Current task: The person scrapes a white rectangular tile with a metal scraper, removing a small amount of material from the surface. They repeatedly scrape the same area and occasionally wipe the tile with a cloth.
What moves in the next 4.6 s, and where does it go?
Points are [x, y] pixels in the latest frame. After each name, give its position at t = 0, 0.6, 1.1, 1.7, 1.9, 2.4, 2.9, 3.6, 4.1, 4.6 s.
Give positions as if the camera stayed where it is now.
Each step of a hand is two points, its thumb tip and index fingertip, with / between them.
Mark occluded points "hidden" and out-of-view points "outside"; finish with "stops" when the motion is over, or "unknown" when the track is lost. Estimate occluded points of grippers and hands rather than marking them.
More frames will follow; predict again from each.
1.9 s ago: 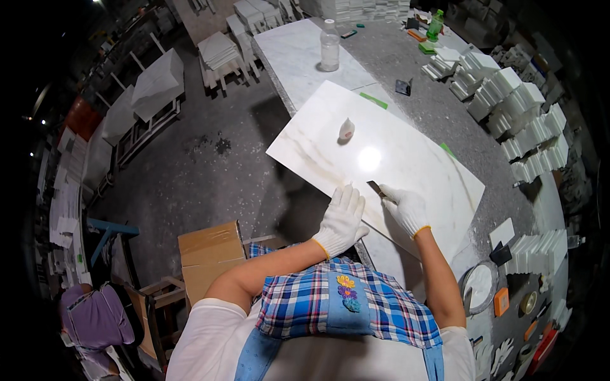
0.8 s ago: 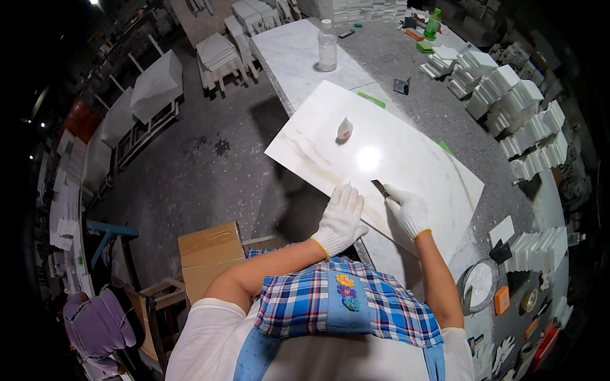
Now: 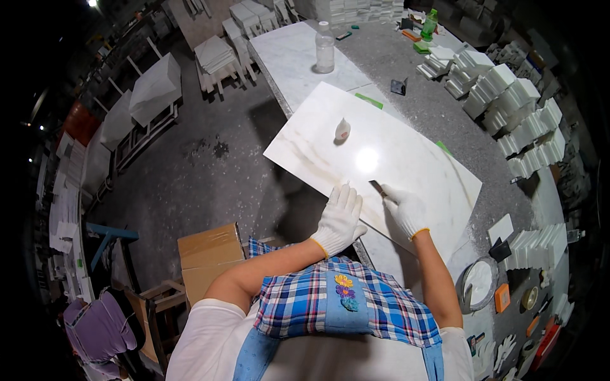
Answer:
flat metal scraper blade: [377, 188] [376, 193] [404, 196] [381, 198] [383, 202] [346, 220] [303, 218] [292, 204] [298, 203] [297, 204]
small white glue bottle: [342, 131] [342, 131] [342, 131] [342, 131] [342, 131] [342, 131] [342, 131] [367, 180] [349, 193] [349, 191]
left hand: [365, 230]/[359, 197] [363, 230]/[359, 197] [380, 237]/[380, 208] [381, 262]/[380, 261] [380, 254]/[378, 254] [360, 227]/[360, 236] [309, 207]/[310, 222] [297, 196]/[298, 210] [304, 199]/[303, 212] [301, 199]/[302, 211]
right hand: [385, 200]/[384, 189] [384, 204]/[382, 193] [410, 209]/[410, 197] [389, 212]/[388, 199] [391, 215]/[391, 200] [356, 245]/[359, 220] [359, 155]/[367, 130] [365, 187]/[372, 183] [351, 198]/[359, 203] [351, 194]/[358, 203]

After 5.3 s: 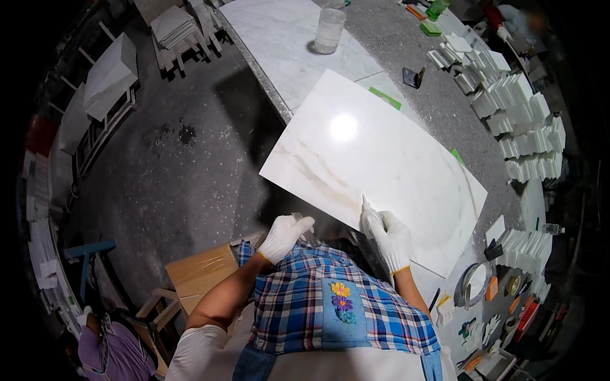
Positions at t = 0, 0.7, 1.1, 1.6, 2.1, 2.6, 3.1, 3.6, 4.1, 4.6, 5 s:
flat metal scraper blade: [304, 226] [304, 224] [303, 226] [298, 226] [299, 222] [297, 222] [295, 222] [294, 223] [305, 231] [314, 222] [331, 233]
small white glue bottle: [368, 215] [365, 217] [338, 207] [330, 180] [330, 178] [330, 179] [329, 176] [402, 197] [466, 256] [487, 273] [481, 275]
left hand: [311, 219]/[310, 233] [311, 219]/[310, 232] [309, 219]/[308, 231] [301, 217]/[303, 231] [303, 214]/[304, 228] [302, 214]/[303, 226] [300, 215]/[301, 227] [299, 215]/[299, 227] [312, 222]/[308, 232] [322, 225]/[318, 234] [341, 230]/[336, 236]
right hand: [371, 218]/[374, 222] [367, 223]/[371, 223] [343, 212]/[349, 212] [331, 180]/[342, 188] [331, 178]/[343, 190] [329, 180]/[344, 191] [333, 182]/[340, 182] [400, 201]/[406, 192] [462, 253]/[466, 254] [484, 274]/[487, 275] [481, 277]/[484, 277]

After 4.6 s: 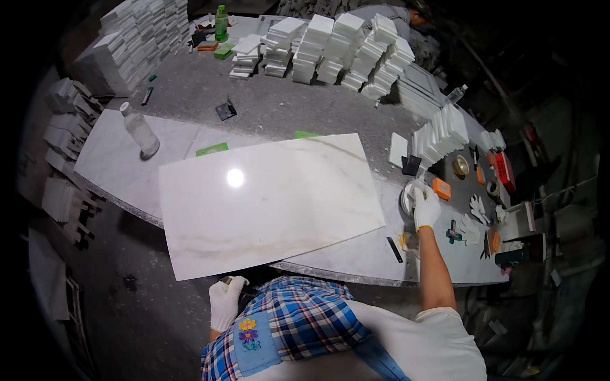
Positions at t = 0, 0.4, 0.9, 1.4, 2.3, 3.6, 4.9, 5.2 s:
flat metal scraper blade: [234, 283] [251, 280] [266, 267] [276, 251] [327, 214] [261, 234] [263, 228] [223, 236]
left hand: [240, 280]/[245, 288] [254, 273]/[259, 278] [273, 262]/[272, 273] [285, 247]/[287, 251] [291, 255]/[281, 229] [183, 251]/[177, 255] [179, 256]/[160, 253] [187, 257]/[177, 255]
right hand: [417, 189]/[421, 186] [421, 191]/[425, 187] [423, 186]/[430, 178] [296, 254]/[291, 249] [325, 229]/[321, 227] [269, 246]/[265, 227] [271, 239]/[268, 224] [235, 244]/[226, 228]

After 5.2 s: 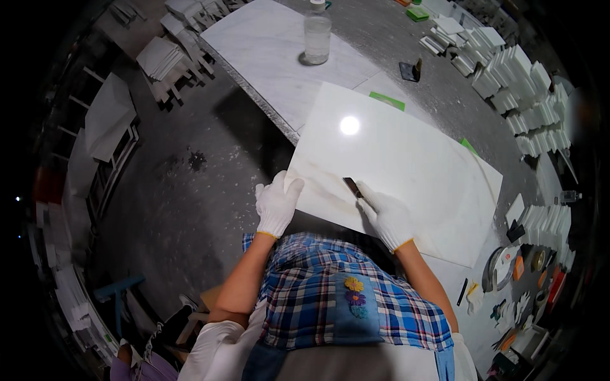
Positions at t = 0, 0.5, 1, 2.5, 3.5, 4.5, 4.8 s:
flat metal scraper blade: [353, 188] [342, 175] [341, 186] [420, 225] [426, 222] [411, 218] [397, 223]
left hand: [300, 183]/[285, 173] [302, 184]/[290, 179] [303, 183]/[289, 179] [396, 273]/[396, 253] [255, 177]/[236, 172] [290, 170]/[271, 150] [322, 191]/[312, 178]
right hand: [360, 202]/[360, 182] [352, 187]/[351, 173] [355, 196]/[351, 183] [418, 239]/[413, 236] [422, 236]/[417, 233] [408, 235]/[401, 230] [397, 237]/[388, 238]

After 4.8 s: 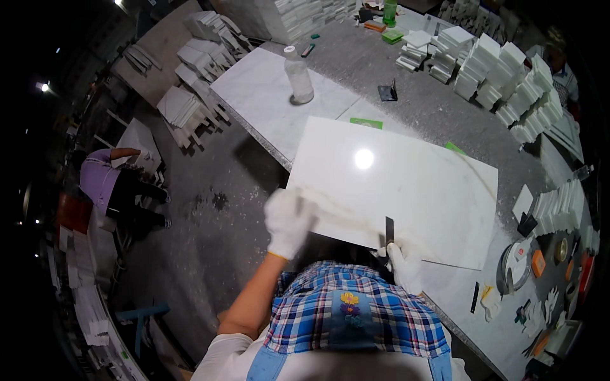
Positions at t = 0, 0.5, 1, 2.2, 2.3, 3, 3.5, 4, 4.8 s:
flat metal scraper blade: [390, 231] [371, 238] [449, 254] [504, 268] [505, 263] [368, 178] [319, 160] [317, 158] [306, 149]
left hand: [314, 206]/[304, 196] [381, 240]/[382, 248] [350, 211]/[349, 219] [308, 199]/[305, 198] [305, 201]/[303, 200] [284, 193]/[284, 195] [288, 193]/[296, 201] [293, 195]/[296, 201] [285, 196]/[297, 210]
right hand: [391, 245]/[384, 247] [378, 255]/[374, 255] [451, 266]/[447, 265] [504, 276]/[503, 274] [505, 271]/[505, 268] [378, 187]/[375, 187] [328, 162]/[329, 163] [327, 163]/[331, 159] [318, 157]/[316, 148]

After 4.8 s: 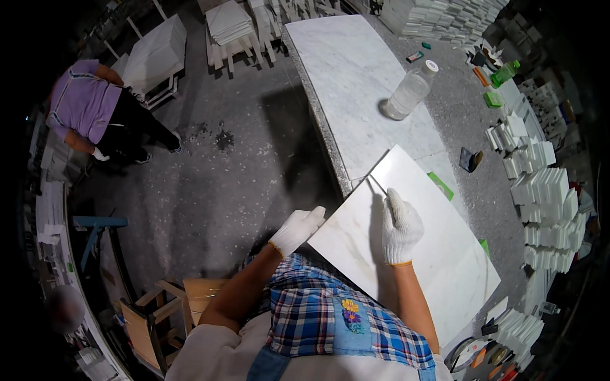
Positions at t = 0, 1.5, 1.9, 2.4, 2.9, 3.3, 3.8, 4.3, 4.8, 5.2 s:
flat metal scraper blade: [378, 185] [368, 250] [362, 255] [359, 260] [360, 260] [357, 263] stops
small white glue bottle: [475, 344] [475, 344] [480, 346] [480, 344] [450, 256] [385, 203] [373, 197] [373, 197] [373, 196] [393, 211]
left hand: [320, 209]/[324, 227] [375, 248]/[375, 244] [367, 247]/[368, 225] [365, 252]/[366, 248] [366, 252]/[363, 255] [361, 255]/[362, 261] stops
right hand: [386, 202]/[390, 192] [383, 267]/[375, 253] [482, 340]/[486, 342] [479, 341]/[478, 346] [452, 258]/[459, 247] [382, 209]/[390, 203] [374, 200]/[382, 201] [374, 200]/[381, 201] [374, 197]/[380, 203] [394, 213]/[392, 208]

